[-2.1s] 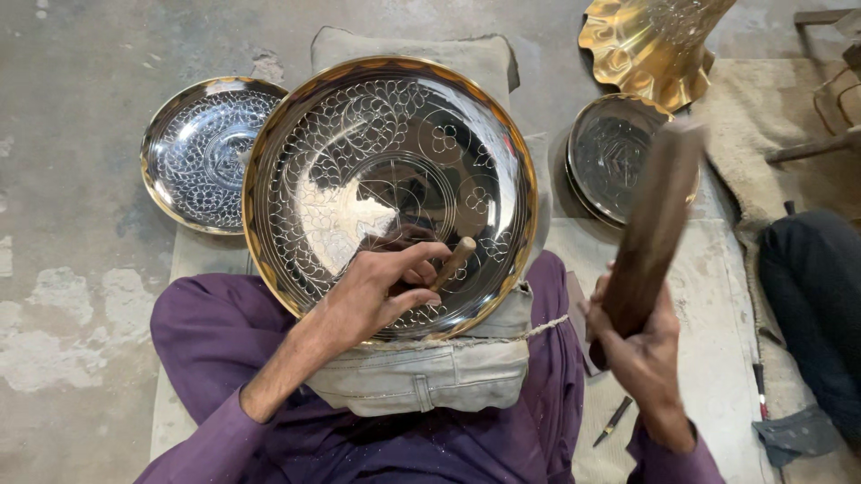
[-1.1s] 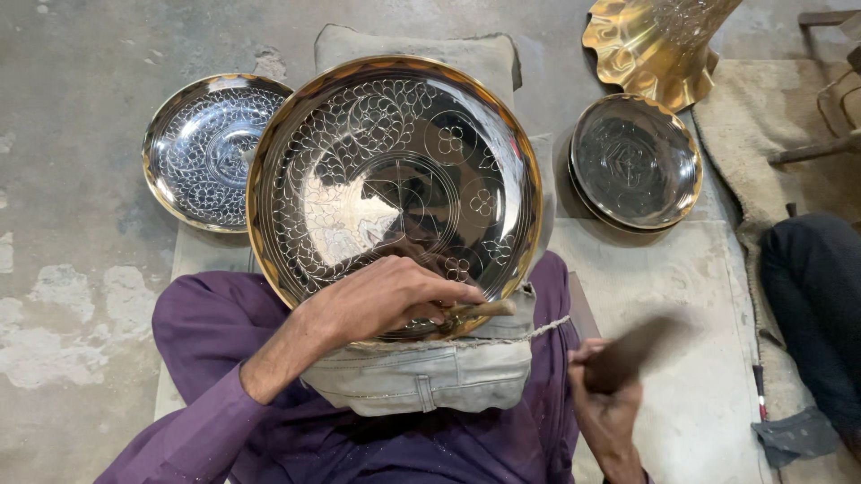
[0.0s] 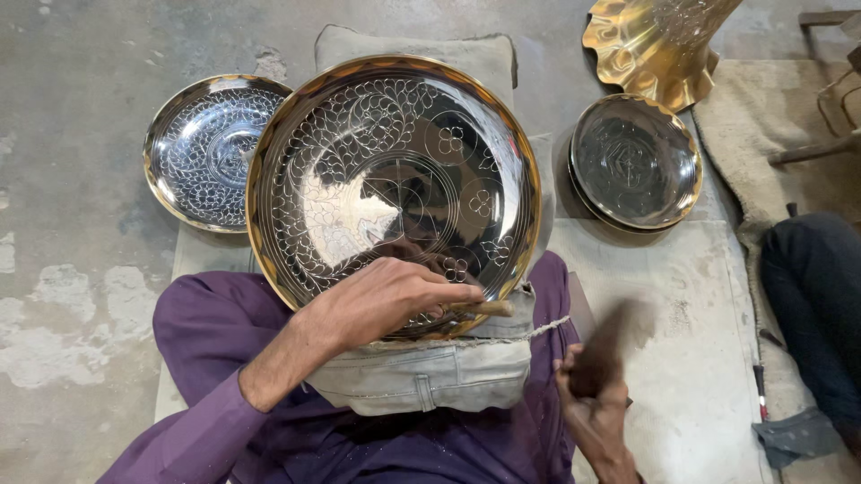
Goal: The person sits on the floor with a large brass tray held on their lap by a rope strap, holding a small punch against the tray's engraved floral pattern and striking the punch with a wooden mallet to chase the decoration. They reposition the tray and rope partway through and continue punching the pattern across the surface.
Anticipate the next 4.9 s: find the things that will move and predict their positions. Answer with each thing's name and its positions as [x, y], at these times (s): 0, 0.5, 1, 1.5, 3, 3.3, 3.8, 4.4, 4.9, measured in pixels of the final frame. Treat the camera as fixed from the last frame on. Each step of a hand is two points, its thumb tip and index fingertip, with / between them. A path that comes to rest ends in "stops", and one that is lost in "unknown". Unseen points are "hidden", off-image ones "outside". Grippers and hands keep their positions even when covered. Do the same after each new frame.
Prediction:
small metal punch: [479, 308] [461, 279] [456, 275] [408, 252] [418, 248] [428, 246] [448, 254] [471, 278] [480, 287]
wooden stick mallet: [608, 350] [543, 295] [540, 283] [541, 217] [530, 203] [518, 178] [592, 202] [574, 300] [575, 309]
left hand: [435, 300]/[483, 288] [430, 299]/[463, 258] [430, 305]/[456, 256] [422, 286]/[407, 246] [424, 278]/[415, 240] [429, 284]/[422, 235] [431, 289]/[446, 238] [440, 305]/[480, 266] [446, 303]/[486, 275]
right hand: [562, 368]/[576, 346] [574, 343]/[572, 307] [587, 336]/[584, 295] [580, 285]/[590, 222] [573, 215]/[538, 178] [587, 238]/[578, 165] [590, 275]/[613, 215] [585, 338]/[605, 302] [585, 356]/[604, 308]

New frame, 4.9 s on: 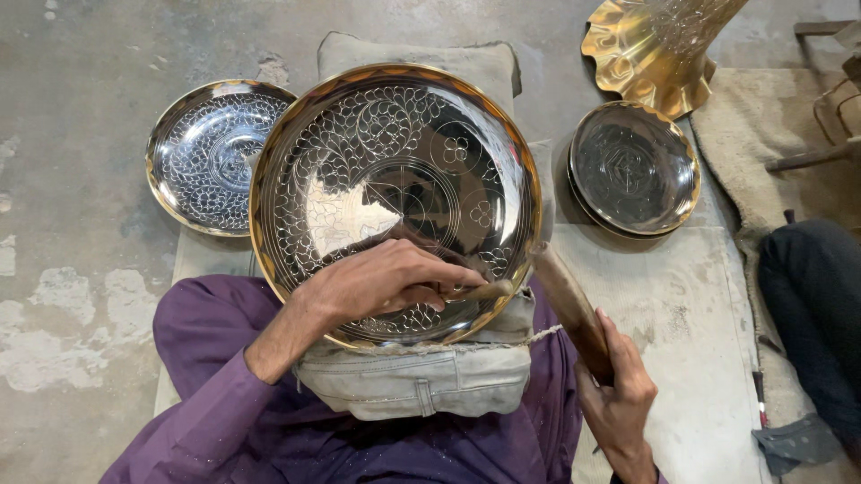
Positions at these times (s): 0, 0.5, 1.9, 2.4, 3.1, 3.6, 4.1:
small metal punch: [480, 292] [475, 316] [450, 262] [346, 282] [391, 318] [378, 280] [353, 273]
wooden stick mallet: [574, 315] [552, 349] [554, 283] [588, 322] [778, 136] [676, 140] [614, 282]
rope strap: [482, 344] [482, 344] [482, 344] [476, 333] [592, 291] [552, 274] hidden
left hand: [445, 308]/[486, 280] [443, 301]/[490, 300] [425, 297]/[447, 253] [349, 298]/[343, 270] [406, 321]/[386, 310] [371, 305]/[357, 282] [322, 290]/[325, 291]
right hand: [585, 362]/[604, 314] [561, 370]/[580, 344] [589, 315]/[574, 271] [551, 340]/[561, 311] [706, 201]/[751, 162] [655, 192]/[676, 155] [597, 300]/[614, 274]

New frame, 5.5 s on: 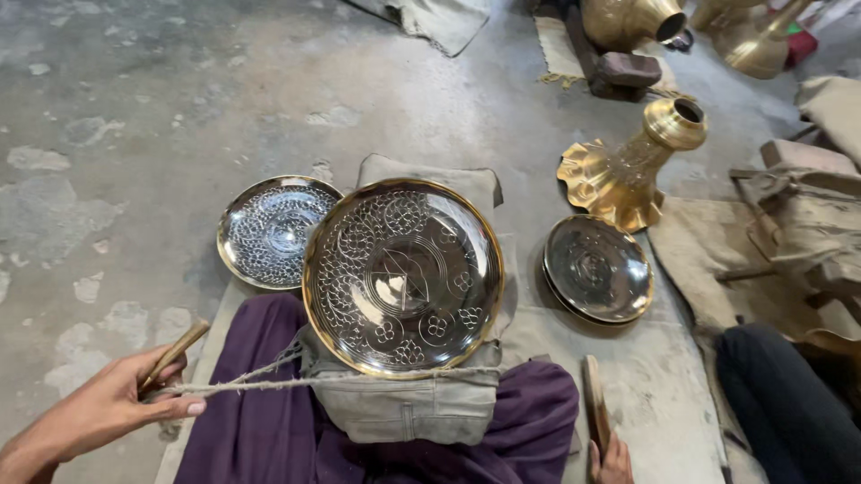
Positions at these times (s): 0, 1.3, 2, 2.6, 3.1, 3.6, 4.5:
small metal punch: [175, 355] [232, 329] [273, 320] [376, 300] [392, 287] [399, 295] [399, 296]
wooden stick mallet: [597, 410] [596, 423] [596, 423] [598, 420] [605, 425] [585, 350] [440, 259]
rope strap: [316, 382] [351, 355] [327, 373] [370, 381] stops
left hand: [219, 398]/[175, 382] [247, 324]/[247, 291] [272, 329]/[287, 334] [388, 325]/[377, 284] [408, 312]/[390, 267] [413, 314]/[404, 275] [415, 316]/[402, 279]
right hand: [582, 409]/[613, 391] [487, 383]/[490, 366] [491, 359]/[495, 364] [585, 386]/[608, 366] [591, 430]/[611, 442] [549, 401]/[566, 378] [500, 286]/[470, 234]

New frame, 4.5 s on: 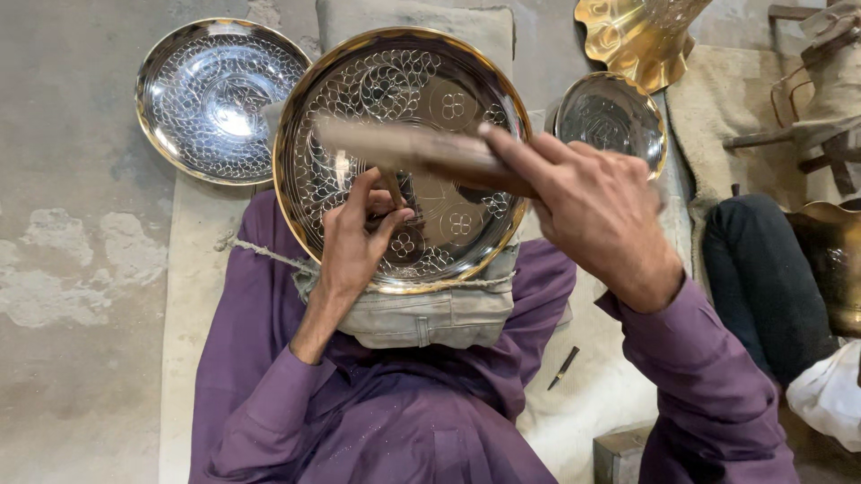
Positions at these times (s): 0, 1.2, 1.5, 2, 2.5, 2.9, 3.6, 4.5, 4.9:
small metal punch: [393, 187] [444, 198] [458, 214] [436, 184] [441, 195] [425, 187] [396, 189] [457, 221] [459, 227]
wooden stick mallet: [464, 159] [502, 190] [565, 222] [543, 226] [565, 172] [496, 158] [442, 139] [531, 238] [526, 266]
left hand: [412, 209]/[394, 167] [422, 224]/[446, 182] [425, 234]/[461, 203] [416, 216]/[435, 174] [421, 221]/[442, 175] [416, 219]/[420, 173] [406, 217]/[395, 178] [421, 234]/[455, 212] [417, 224]/[457, 211]
right hand: [521, 179]/[490, 114] [553, 244]/[558, 198] [544, 272]/[559, 243] [544, 274]/[562, 239] [563, 239]/[576, 183] [558, 205]/[542, 145] [521, 171]/[486, 119] [543, 289]/[557, 259] [534, 311]/[547, 279]

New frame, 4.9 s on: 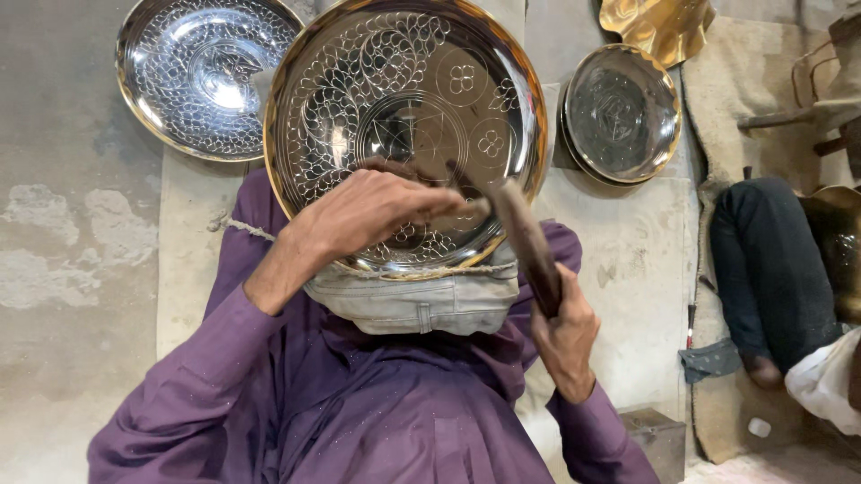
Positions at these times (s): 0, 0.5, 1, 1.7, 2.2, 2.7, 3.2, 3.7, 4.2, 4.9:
small metal punch: [463, 208] [451, 184] [457, 191] [445, 180] [401, 171] [381, 178] [425, 179] [451, 205] [443, 179] [453, 197]
wooden stick mallet: [530, 250] [531, 180] [505, 179] [542, 179] [486, 93] [393, 81] [486, 113] [506, 219] [573, 213] [574, 207]
left hand: [419, 205]/[461, 192] [423, 208]/[456, 166] [420, 206]/[458, 171] [413, 207]/[437, 160] [403, 201]/[394, 159] [399, 204]/[378, 168] [412, 211]/[422, 168] [416, 219]/[452, 187] [418, 208]/[445, 163] [413, 215]/[453, 185]
right hand: [537, 295]/[551, 263] [523, 257]/[549, 235] [526, 246]/[545, 224] [523, 229]/[545, 199] [513, 181]/[526, 124] [506, 167]/[490, 106] [523, 212]/[540, 165] [521, 284]/[543, 256] [531, 312]/[581, 272] [511, 292]/[550, 249]

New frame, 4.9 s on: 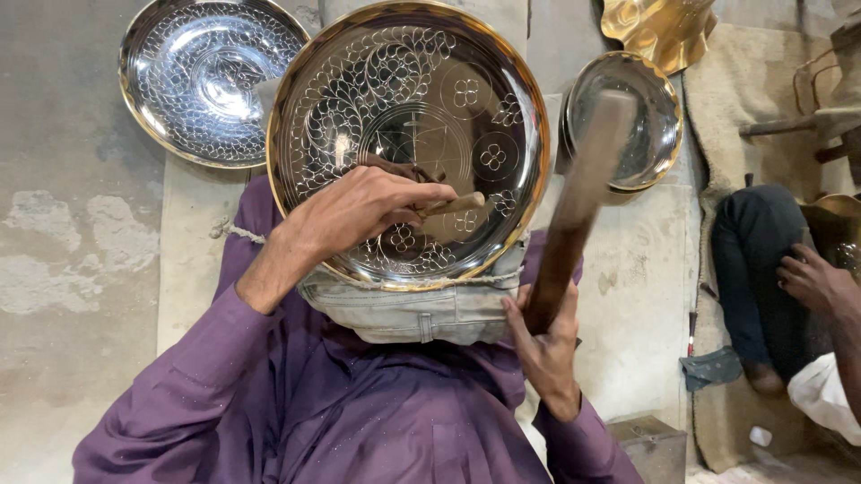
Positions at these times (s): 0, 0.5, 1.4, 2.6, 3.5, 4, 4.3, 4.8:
small metal punch: [455, 204] [456, 203] [411, 178] [370, 192] [445, 214] [441, 200] [438, 192] [445, 207]
wooden stick mallet: [576, 215] [577, 188] [482, 135] [377, 119] [553, 235] [531, 260] [586, 235] [564, 214]
left hand: [414, 222]/[454, 193] [404, 214]/[452, 184] [402, 211]/[407, 169] [392, 214]/[375, 183] [405, 231]/[444, 200] [406, 225]/[438, 190] [409, 222]/[436, 180] [411, 225]/[448, 187]
right hand: [512, 299]/[552, 256] [527, 286]/[558, 235] [541, 227]/[540, 148] [516, 174]/[466, 108] [523, 298]/[548, 265] [504, 332]/[535, 296] [533, 297]/[563, 258] [538, 266]/[574, 220]

